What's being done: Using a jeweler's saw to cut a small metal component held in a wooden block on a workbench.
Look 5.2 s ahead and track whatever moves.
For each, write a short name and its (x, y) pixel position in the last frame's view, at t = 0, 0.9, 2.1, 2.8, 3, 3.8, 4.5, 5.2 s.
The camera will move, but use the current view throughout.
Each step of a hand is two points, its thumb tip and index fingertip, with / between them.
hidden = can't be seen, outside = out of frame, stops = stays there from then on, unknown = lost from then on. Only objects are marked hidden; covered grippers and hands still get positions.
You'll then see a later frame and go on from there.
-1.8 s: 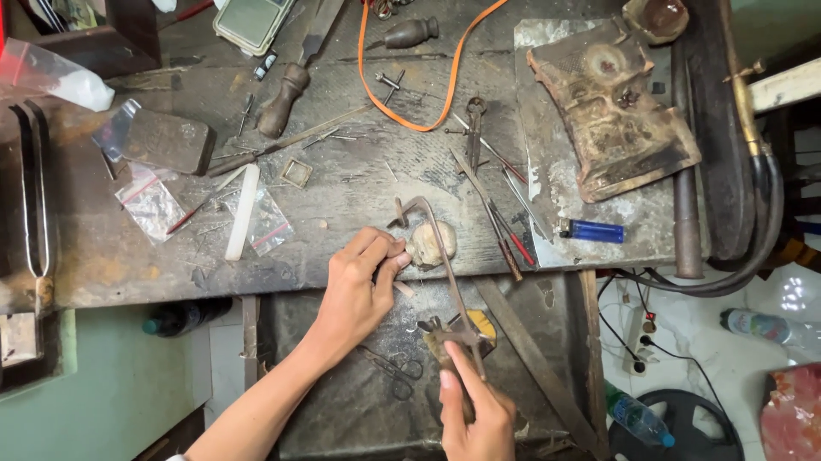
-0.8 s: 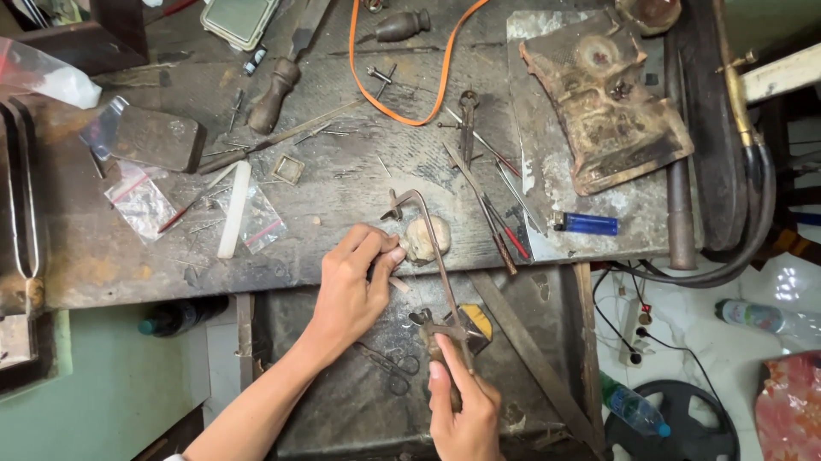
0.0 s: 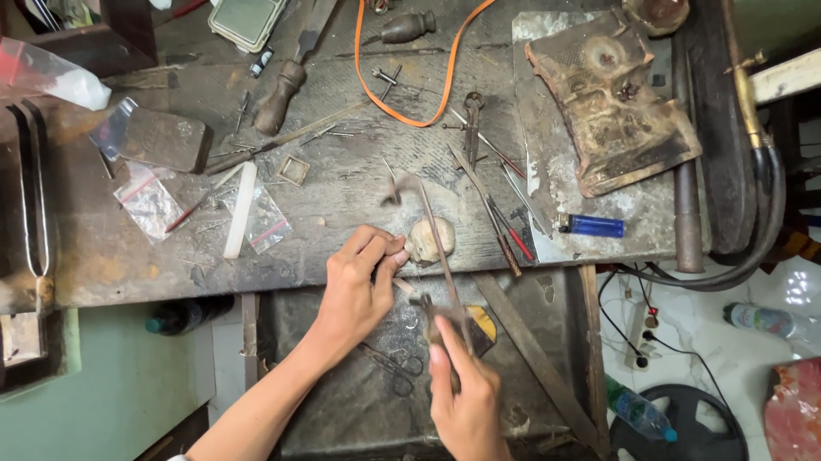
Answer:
jeweler's saw: (446, 269) (442, 255) (446, 278) (478, 274) (526, 258) (530, 263) stops
left hand: (398, 251)/(398, 258) (398, 249)/(396, 260) (398, 251)/(398, 256) (401, 251)/(399, 253) (411, 261)/(400, 251) (402, 257)/(397, 241) (402, 257)/(391, 228) (401, 256)/(387, 226)
right hand: (433, 355)/(439, 321) (432, 338)/(437, 308) (434, 364)/(440, 331) (457, 366)/(467, 337) (487, 348)/(501, 323) stops

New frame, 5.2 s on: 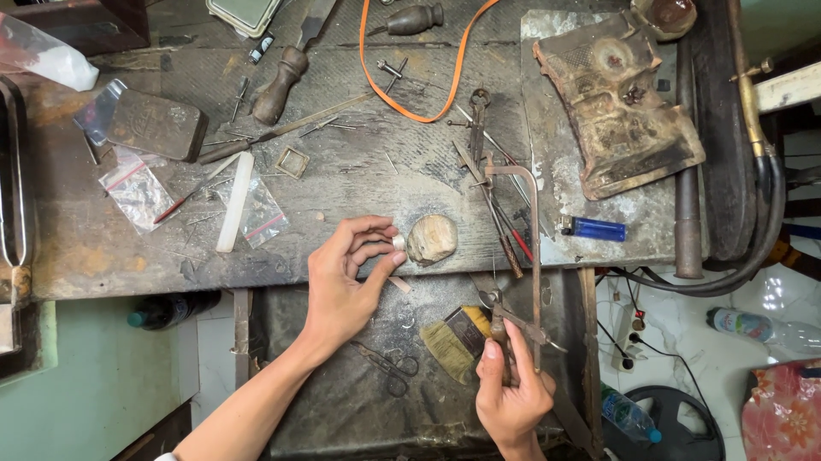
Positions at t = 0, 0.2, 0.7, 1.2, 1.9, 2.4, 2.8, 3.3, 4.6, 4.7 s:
jeweler's saw: (535, 262) (534, 263) (534, 263) (532, 263) (518, 267) (438, 287) (425, 302) (478, 277) (465, 250) (457, 247)
small silver ring: (398, 242) (398, 243) (400, 244) (389, 244) (388, 246) (388, 246) (388, 246) (388, 246) (415, 244) (415, 244)
white wax stick: (235, 201) (235, 201) (235, 201) (235, 201) (235, 197) (404, 333) (362, 290) (232, 202) (235, 217) (235, 217)
left hand: (403, 255)/(390, 224) (402, 255)/(389, 223) (402, 256)/(388, 220) (394, 257)/(386, 225) (237, 210)/(226, 198) (398, 331)/(417, 309) (352, 286)/(371, 264) (251, 215)/(246, 196) (411, 253)/(415, 244) (404, 251)/(414, 243)
right hand: (490, 348)/(508, 324) (489, 348)/(508, 325) (491, 349)/(509, 325) (490, 348)/(508, 325) (483, 352)/(497, 329) (448, 374)/(456, 351) (441, 377)/(449, 353) (470, 363)/(479, 344) (451, 345)/(455, 311) (446, 341)/(451, 309)

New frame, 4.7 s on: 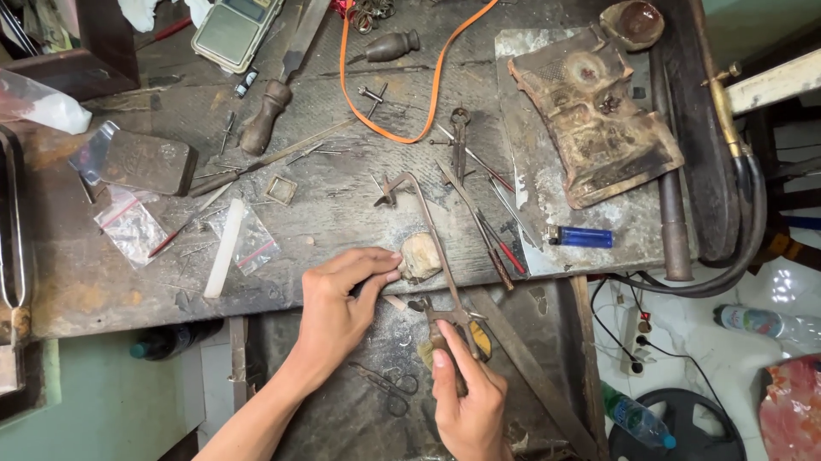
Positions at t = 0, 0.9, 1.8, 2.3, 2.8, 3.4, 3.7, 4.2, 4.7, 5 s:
jeweler's saw: (445, 264) (430, 258) (445, 293) (438, 277) (443, 284) (446, 294) (446, 298) (440, 280) (443, 287) (448, 293)
left hand: (391, 270)/(400, 262) (389, 268)/(394, 265) (385, 268)/(392, 266) (389, 268)/(389, 271) (390, 268)/(390, 272) (389, 267)/(385, 279) (392, 268)/(389, 272) (391, 269)/(392, 264) (390, 268)/(390, 270) (390, 267)/(386, 273)
right hand: (438, 358)/(442, 325) (424, 349)/(429, 318) (440, 391)/(441, 356) (430, 369)/(431, 330) (435, 377)/(435, 339) (440, 389)/(441, 353) (438, 394)/(439, 360) (440, 379)/(441, 340) (441, 384)/(441, 346) (443, 389)/(444, 354)

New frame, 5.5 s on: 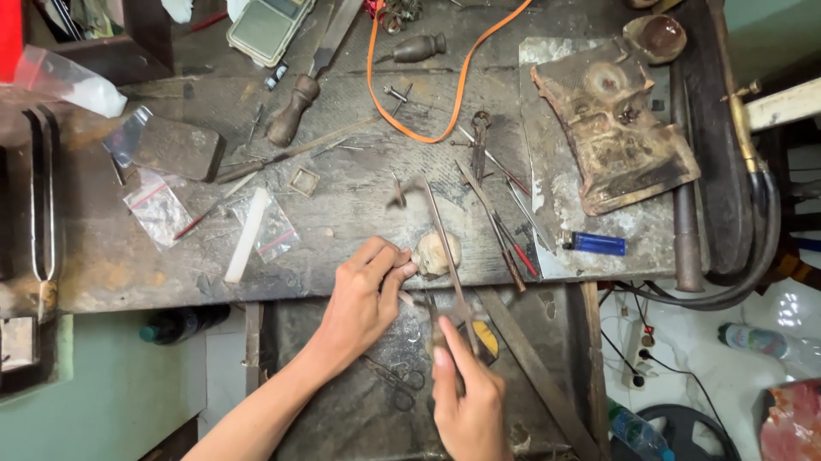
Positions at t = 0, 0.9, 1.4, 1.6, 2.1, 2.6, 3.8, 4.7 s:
jeweler's saw: (452, 266) (455, 277) (460, 297) (451, 269) (459, 298) (452, 282) (452, 272) (455, 283)
left hand: (407, 263)/(402, 276) (405, 264)/(410, 260) (407, 263)/(407, 266) (408, 262)/(405, 271) stops
right hand: (439, 357)/(441, 318) (444, 368)/(447, 332) (450, 392)/(452, 359) (438, 357)/(441, 321) (451, 390)/(453, 357) (437, 371)/(442, 337) (440, 357)/(443, 323) (441, 371)/(445, 337)

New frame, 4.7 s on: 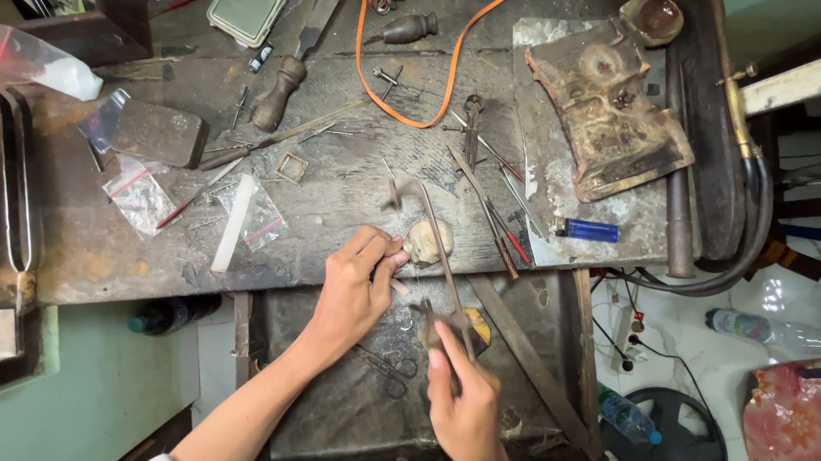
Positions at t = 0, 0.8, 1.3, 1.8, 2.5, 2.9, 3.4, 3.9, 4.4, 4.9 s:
jeweler's saw: (446, 271) (543, 254) (546, 256) (533, 257) (476, 279) (457, 287) (475, 281) (512, 269) (527, 262) (529, 263)
small silver ring: (407, 246) (400, 249) (373, 249) (373, 249) (373, 249) (373, 249) (373, 249) (373, 249) (373, 249) (399, 246)
white wax stick: (232, 223) (232, 223) (232, 223) (232, 223) (302, 245) (392, 310) (249, 214) (236, 217) stops
left hand: (398, 252)/(393, 265) (390, 256)/(393, 244) (388, 280)/(387, 265) (316, 267)/(327, 240) (290, 266)/(291, 241) (378, 318)/(396, 297) (244, 233)/(220, 208) (514, 443)/(514, 428) (404, 318)/(438, 291) (398, 250)/(401, 238)
right hand: (433, 360)/(437, 325) (490, 348)/(505, 316) (492, 349)/(501, 320) (487, 352)/(495, 323) (452, 370)/(467, 342) (447, 375)/(459, 353) (457, 371)/(469, 348) (469, 363)/(482, 337) (478, 359)/(496, 333) (480, 362)/(511, 316)

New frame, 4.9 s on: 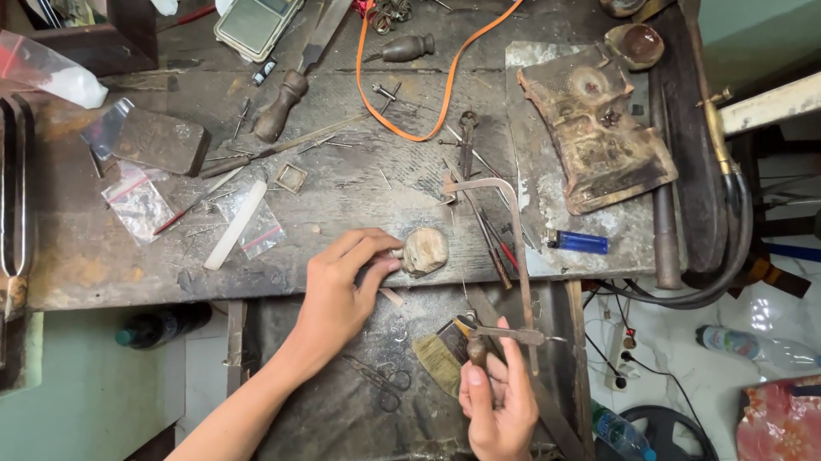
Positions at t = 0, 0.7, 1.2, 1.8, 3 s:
jeweler's saw: (523, 271) (443, 265) (440, 252) (436, 254) (442, 269)
left hand: (395, 257)/(399, 246) (396, 259)/(402, 248) (396, 261)/(400, 252) (395, 260)/(396, 259) (394, 259)/(390, 266)
right hand: (475, 370)/(506, 325) (433, 354)/(436, 324) (430, 340)/(432, 311) (426, 340)/(428, 312) (431, 361)/(433, 326)

